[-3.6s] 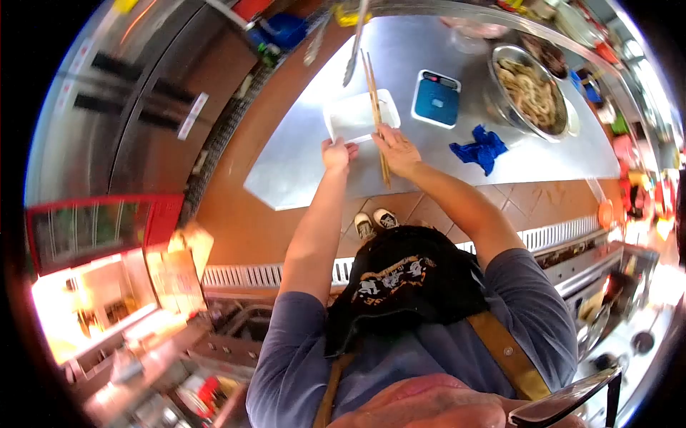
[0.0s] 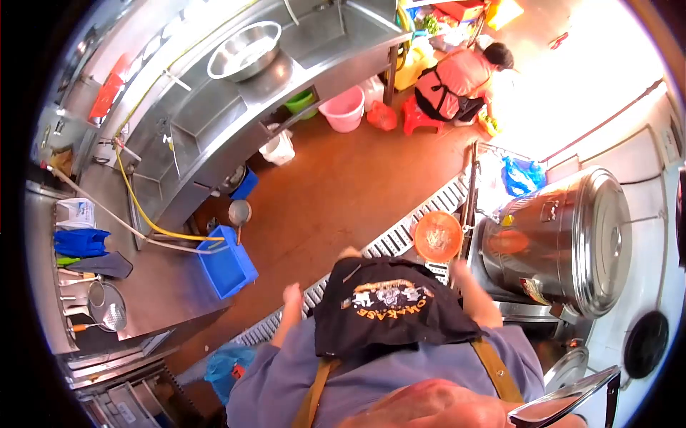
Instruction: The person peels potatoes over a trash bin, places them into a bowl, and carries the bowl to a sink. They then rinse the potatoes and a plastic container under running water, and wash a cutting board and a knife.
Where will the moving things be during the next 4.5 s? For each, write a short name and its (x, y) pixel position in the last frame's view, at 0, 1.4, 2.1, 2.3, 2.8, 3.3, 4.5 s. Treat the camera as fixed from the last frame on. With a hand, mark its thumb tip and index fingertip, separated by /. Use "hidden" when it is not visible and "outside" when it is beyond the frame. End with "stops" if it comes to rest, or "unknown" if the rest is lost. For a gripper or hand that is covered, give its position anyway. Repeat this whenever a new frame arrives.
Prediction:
red plastic bag: (382, 116) hidden (341, 137) (320, 166) (272, 305) outside outside
left hand: (296, 281)/(297, 285) (320, 63)/(314, 60) (319, 133)/(312, 136) (297, 171)/(294, 174) (280, 346)/(280, 343) outside (361, 408)/(366, 407)
right hand: (451, 261)/(450, 264) (377, 125)/(378, 124) (353, 122)/(349, 124) (329, 133)/(323, 135) (259, 268)/(257, 271) outside (374, 253)/(374, 254)

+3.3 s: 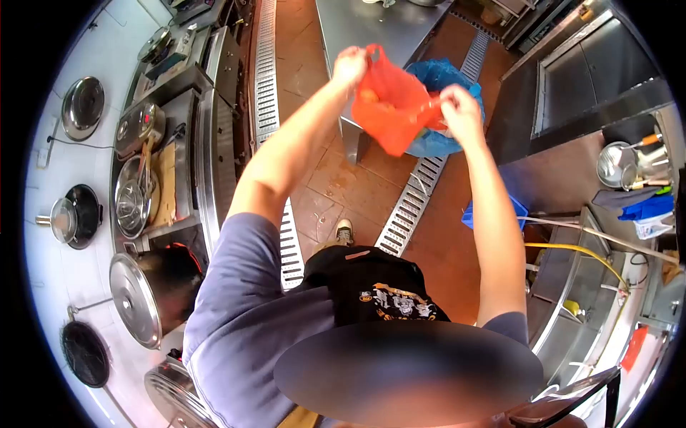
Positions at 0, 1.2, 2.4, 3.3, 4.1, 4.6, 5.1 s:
red plastic bag: (390, 105) (374, 49) stops
dark slotted peeler knife: hidden hidden hidden hidden outside (562, 294) (520, 191)
left hand: (366, 50)/(368, 57) (300, 163)/(297, 165) (478, 378)/(477, 377) (458, 379)/(453, 378) (423, 316)/(421, 320) (410, 257)/(404, 256) (371, 54)/(368, 51)
right hand: (445, 100)/(444, 99) (374, 337)/(373, 336) outside outside outside (551, 296)/(550, 298) (511, 192)/(512, 196)

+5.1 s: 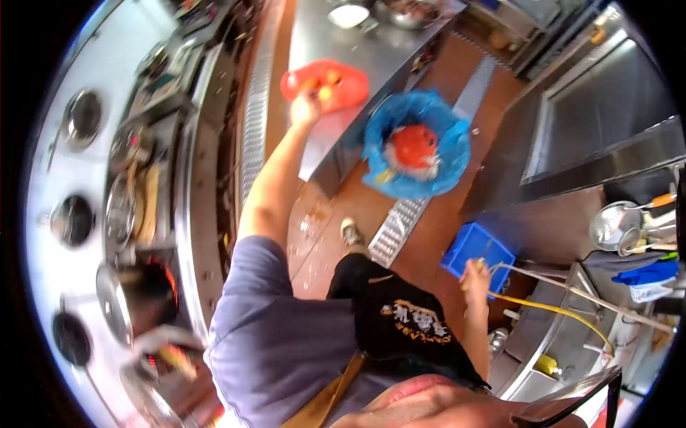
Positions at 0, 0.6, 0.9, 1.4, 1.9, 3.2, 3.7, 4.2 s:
dark slotted peeler knife: (481, 260) (456, 207) (458, 166) (425, 113) (443, 124) (443, 128) (467, 172) (446, 144)
yellow potato: (325, 94) (316, 85) (311, 81) (407, 116) (429, 129) (412, 111) (406, 118) (406, 125)
left hand: (317, 96)/(316, 93) (336, 112)/(328, 92) (317, 89)/(304, 79) (395, 99)/(416, 108) (421, 106)/(439, 117) (400, 95)/(419, 108) (399, 102)/(414, 116) (401, 110)/(412, 121)
right hand: (470, 260)/(470, 264) (440, 224)/(441, 229) (443, 180)/(451, 185) (443, 140)/(448, 126) (460, 140)/(459, 128) (453, 149)/(453, 146) (468, 175)/(468, 176) (446, 166)/(449, 161)

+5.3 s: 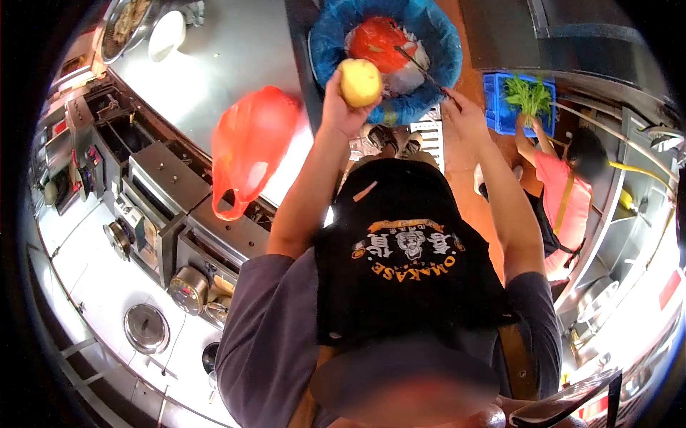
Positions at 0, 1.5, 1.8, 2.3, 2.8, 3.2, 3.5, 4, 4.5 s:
dark slotted peeler knife: (423, 73) (376, 74) (383, 74) (410, 66) (409, 70) (361, 97) (402, 72) (391, 75) (396, 82)
yellow potato: (359, 82) (363, 92) (362, 89) (363, 93) (365, 95) (370, 82) (366, 91) (369, 93) (371, 108)
left hand: (336, 72)/(359, 66) (338, 76)/(368, 74) (335, 80)/(362, 77) (336, 77)/(359, 74) (342, 83)/(364, 77) (345, 77)/(375, 74) (340, 80)/(374, 79) (351, 82)/(377, 79) (338, 91)/(383, 89)
right hand: (446, 102)/(446, 91) (410, 102)/(405, 85) (422, 99)/(417, 84) (445, 92)/(443, 78) (439, 98)/(440, 82) (414, 119)/(408, 99) (432, 108)/(430, 90) (422, 120)/(421, 99) (432, 115)/(428, 98)

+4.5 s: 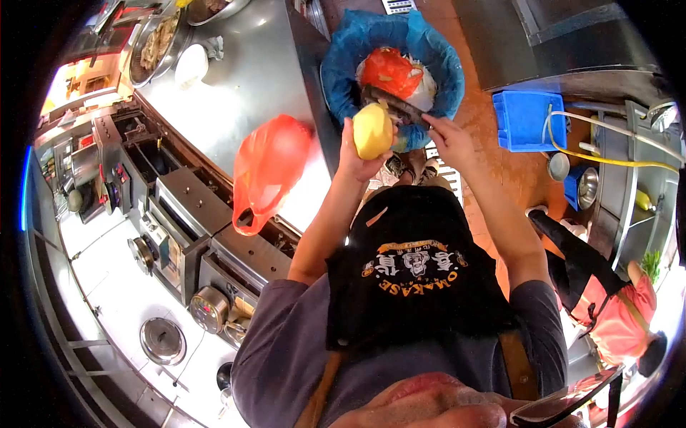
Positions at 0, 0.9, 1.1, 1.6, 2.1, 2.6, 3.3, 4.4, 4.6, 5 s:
dark slotted peeler knife: (394, 105) (392, 115) (382, 124) (397, 101) (371, 96) (358, 107) (386, 107) (417, 110) (413, 102) (373, 124)
yellow potato: (372, 131) (367, 129) (363, 135) (361, 120) (365, 116) (361, 107) (358, 113) (355, 129) (351, 125) (375, 136)
left hand: (341, 117)/(382, 112) (345, 114)/(375, 111) (341, 123)/(371, 120) (340, 112)/(367, 107) (360, 114)/(358, 101) (330, 103)/(365, 95) (331, 107)/(364, 99) (335, 121)/(365, 114) (338, 122)/(366, 113) (354, 121)/(381, 112)
right hand: (431, 133)/(426, 117) (427, 133)/(417, 114) (418, 143)/(409, 124) (424, 127)/(422, 111) (410, 118)/(404, 102) (405, 123)/(397, 105) (413, 130)/(409, 111) (431, 131)/(430, 119) (432, 132)/(432, 121) (423, 141)/(415, 122)

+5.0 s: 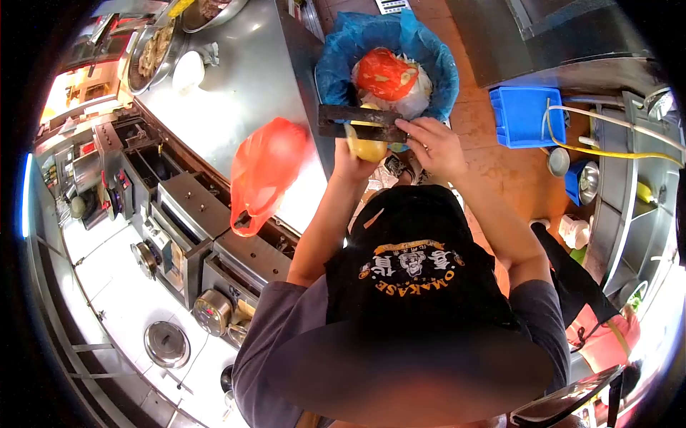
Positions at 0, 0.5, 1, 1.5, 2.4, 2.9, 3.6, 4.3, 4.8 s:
dark slotted peeler knife: (362, 124) (399, 100) (353, 126) (379, 105) (436, 103) (403, 92) (388, 103) (369, 108) (378, 100)
yellow potato: (367, 136) (358, 131) (362, 112) (350, 123) (327, 110) (353, 128) (356, 125) (348, 128) (344, 123)
left hand: (344, 122)/(371, 112) (351, 133)/(352, 113) (340, 113)/(361, 105) (329, 119)/(354, 110) (284, 109)/(326, 80) (326, 125)/(357, 107) (330, 121)/(358, 106) (322, 123)/(350, 111) (322, 120)/(350, 109)
right hand: (413, 139)/(405, 120) (432, 122)/(430, 108) (407, 139)/(398, 122) (417, 132)/(412, 116) (437, 116)/(438, 102) (434, 119)/(429, 104) (418, 123)/(413, 107) (407, 126)/(400, 108) (411, 123)/(405, 105)

